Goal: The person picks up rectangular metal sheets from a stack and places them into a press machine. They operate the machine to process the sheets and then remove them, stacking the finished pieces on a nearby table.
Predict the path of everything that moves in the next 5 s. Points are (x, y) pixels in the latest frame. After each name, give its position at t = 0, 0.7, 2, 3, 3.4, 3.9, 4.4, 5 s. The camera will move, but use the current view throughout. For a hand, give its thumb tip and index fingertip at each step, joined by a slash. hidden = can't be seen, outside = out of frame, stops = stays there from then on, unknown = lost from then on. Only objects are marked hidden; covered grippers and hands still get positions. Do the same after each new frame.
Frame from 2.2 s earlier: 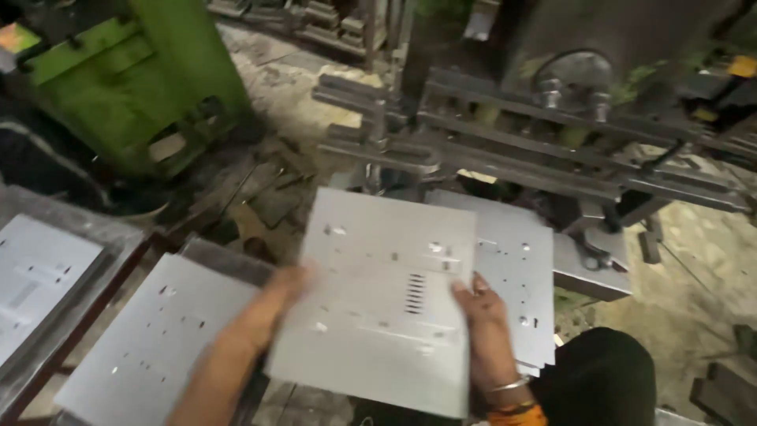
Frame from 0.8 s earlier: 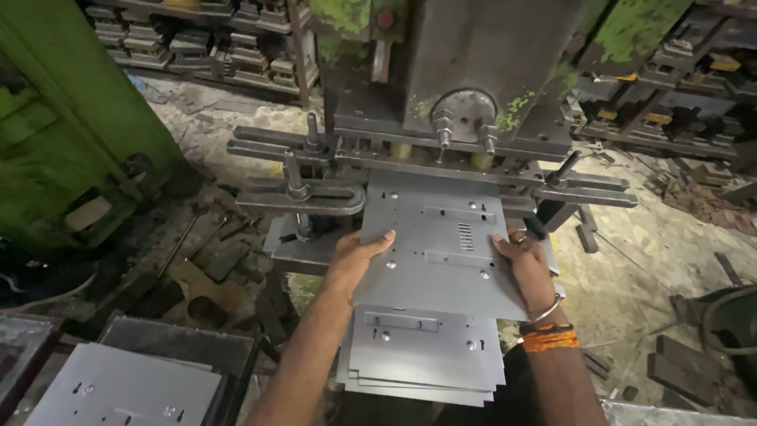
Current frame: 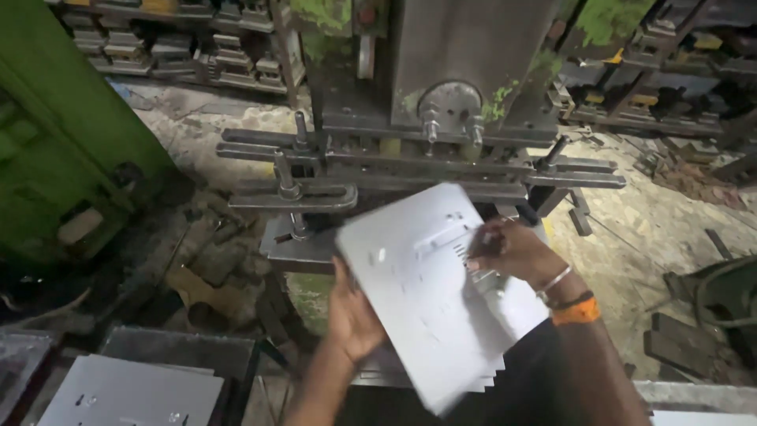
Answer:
perforated grey metal sheet: (440, 290) (460, 304) (423, 243) (398, 313) stops
perforated grey metal sheet: (132, 400) (132, 400) (132, 400) (132, 400) (132, 400) outside outside outside
left hand: (329, 256)/(394, 259) (408, 306)/(417, 291) (337, 235)/(358, 240) (190, 291)/(189, 286) (232, 348)/(192, 318) (149, 329)/(95, 323) (36, 351)/(8, 378) (47, 359)/outside
right hand: (472, 269)/(474, 242) (483, 271)/(502, 230) (478, 236)/(473, 230) (299, 369)/(302, 338) outside outside outside outside

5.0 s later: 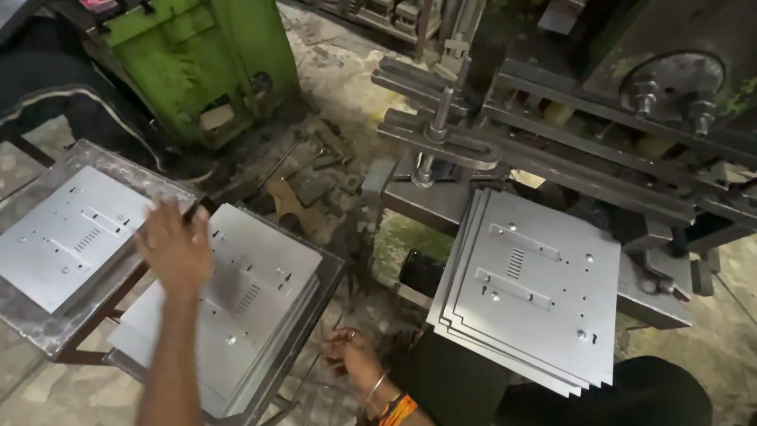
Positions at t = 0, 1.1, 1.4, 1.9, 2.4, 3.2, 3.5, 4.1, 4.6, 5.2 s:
perforated grey metal sheet: (219, 302) (227, 312) (228, 305) (341, 291) (573, 269) (581, 221) (581, 224) (591, 264) (611, 322) (598, 242)
left hand: (204, 215)/(170, 197) (216, 224)/(194, 237) (204, 209)/(189, 228) (273, 206)/(279, 209) (521, 235)/(515, 223) (532, 191)/(522, 191) (535, 191)/(523, 192) (479, 191)/(536, 223) (569, 310)/(552, 285) (552, 224)/(552, 210)
right hand: (329, 346)/(330, 341) (315, 309)/(310, 323) (309, 308)/(305, 327) (400, 304)/(400, 296) (651, 272)/(633, 263) (646, 241)/(632, 240) (650, 240)/(637, 234) (636, 264)/(655, 256) (585, 305)/(607, 216) (668, 265)/(651, 259)

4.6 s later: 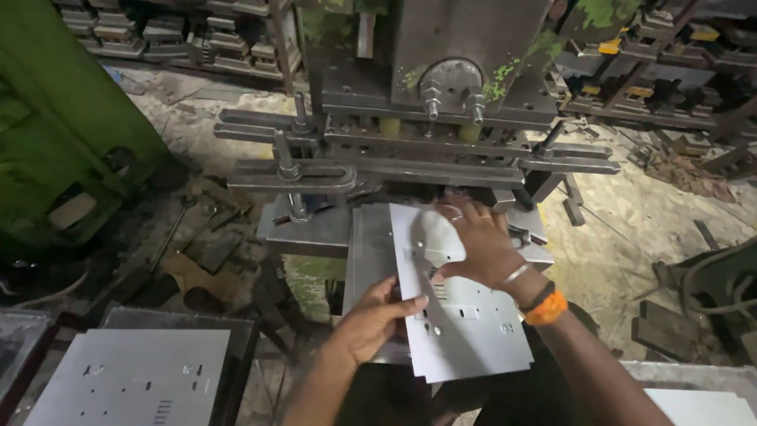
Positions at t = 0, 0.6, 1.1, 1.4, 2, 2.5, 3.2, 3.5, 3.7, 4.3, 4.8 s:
perforated grey metal sheet: (459, 293) (434, 228) (417, 221) (416, 223) (412, 256) (394, 290) stops
perforated grey metal sheet: (136, 386) (136, 386) (136, 386) (136, 386) (136, 386) (136, 386) outside outside outside (226, 359) (419, 245)
left hand: (419, 298)/(415, 278) (384, 229)/(388, 215) (373, 223)/(372, 217) (341, 222)/(349, 222) (257, 262)/(268, 262) (71, 349)/(23, 358) (88, 345)/(56, 364) (79, 327)/(52, 351) (64, 322)/(45, 348) (140, 276)/(161, 281) (376, 266)/(378, 258)
right hand: (440, 286)/(432, 205) (491, 228)/(483, 227) (473, 216)/(480, 230) (474, 218)/(473, 226) (466, 244)/(463, 237) (272, 353)/(271, 331) (219, 407)/(220, 412) (208, 410)/(208, 420) (201, 414)/(201, 421) (300, 345)/(309, 335) (489, 230)/(478, 234)

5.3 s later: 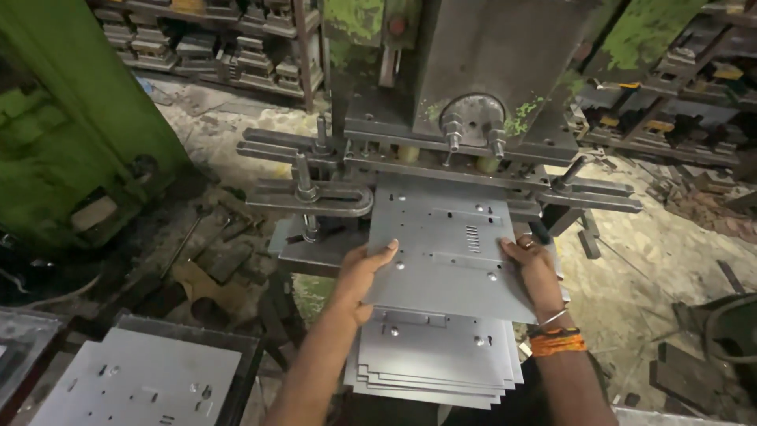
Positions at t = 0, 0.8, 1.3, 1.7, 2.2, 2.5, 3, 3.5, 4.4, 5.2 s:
perforated grey metal sheet: (447, 246) (448, 249) (460, 327) (478, 332) (467, 264) (456, 248) (450, 249) (454, 250) (442, 308) (442, 308)
perforated grey metal sheet: (154, 385) (154, 385) (154, 385) (154, 385) (154, 385) (154, 385) (154, 385) (154, 385) (154, 385) (281, 373)
left hand: (396, 245)/(400, 248) (395, 246)/(399, 248) (366, 300)/(415, 289) (374, 295)/(430, 302) (410, 244)/(433, 249) (396, 217)/(415, 215) (395, 224)/(413, 226) (401, 221)/(420, 226) (160, 325)/(147, 317) (205, 349)/(177, 340)
right hand: (506, 242)/(513, 260) (506, 242)/(502, 243) (486, 286)/(475, 241) (454, 316)/(474, 264) (529, 268)/(522, 278) (513, 245)/(504, 241) (508, 247)/(504, 246) (509, 246)/(504, 240) (255, 395)/(250, 411) (364, 354)/(360, 354)

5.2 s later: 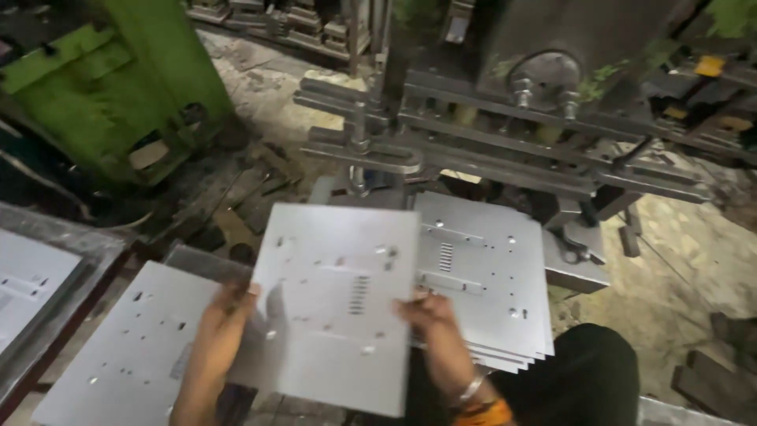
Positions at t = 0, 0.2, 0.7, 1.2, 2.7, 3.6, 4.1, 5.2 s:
perforated grey metal sheet: (334, 305) (435, 278) (514, 227) (496, 211) (506, 282) (514, 275) (522, 223) (497, 225)
left hand: (251, 286)/(224, 276) (366, 295)/(364, 279) (466, 220)/(458, 209) (449, 196)/(447, 199) (409, 253)/(468, 252) (451, 268)/(442, 245) (478, 200)/(474, 204) (455, 198)/(449, 197)
right hand: (399, 308)/(395, 308) (514, 278)/(504, 270) (574, 239)/(565, 226) (556, 224)/(550, 223) (553, 254)/(547, 220) (592, 269)/(594, 257) (588, 236)/(578, 219) (564, 229)/(554, 219)

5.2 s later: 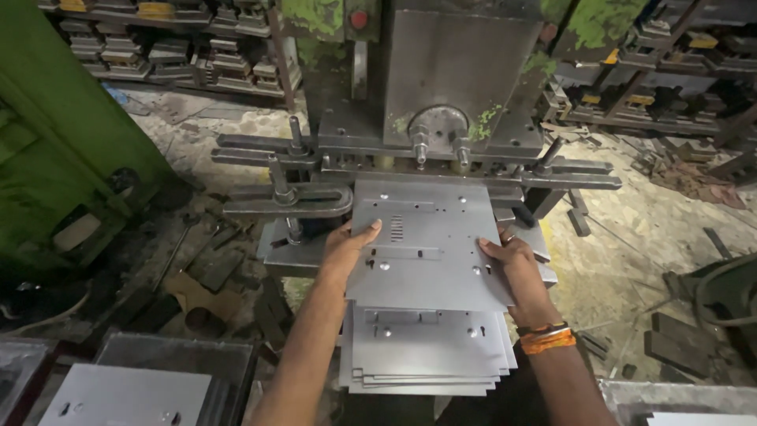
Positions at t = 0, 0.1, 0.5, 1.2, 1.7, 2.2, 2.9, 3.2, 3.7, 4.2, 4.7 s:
perforated grey metal sheet: (428, 241) (427, 239) (408, 292) stops
perforated grey metal sheet: (130, 400) (130, 400) (130, 400) (130, 400) (130, 400) outside (356, 330) (426, 263) (417, 228) stops
left hand: (380, 224)/(377, 223) (377, 223)/(376, 221) (285, 262)/(273, 254) (97, 355)/(65, 354) (110, 356)/(47, 371) (162, 351)/(101, 365) (309, 321)/(317, 313) (386, 266)/(382, 260) (374, 226)/(376, 230) stops
right hand: (482, 240)/(474, 230) (482, 241)/(477, 234) (483, 276)/(491, 265) (231, 420)/(223, 401) (238, 421)/(232, 406) outside (426, 305)/(432, 297) (491, 256)/(487, 272) (479, 221)/(479, 228) (475, 221)/(484, 245) (477, 220)/(482, 240)

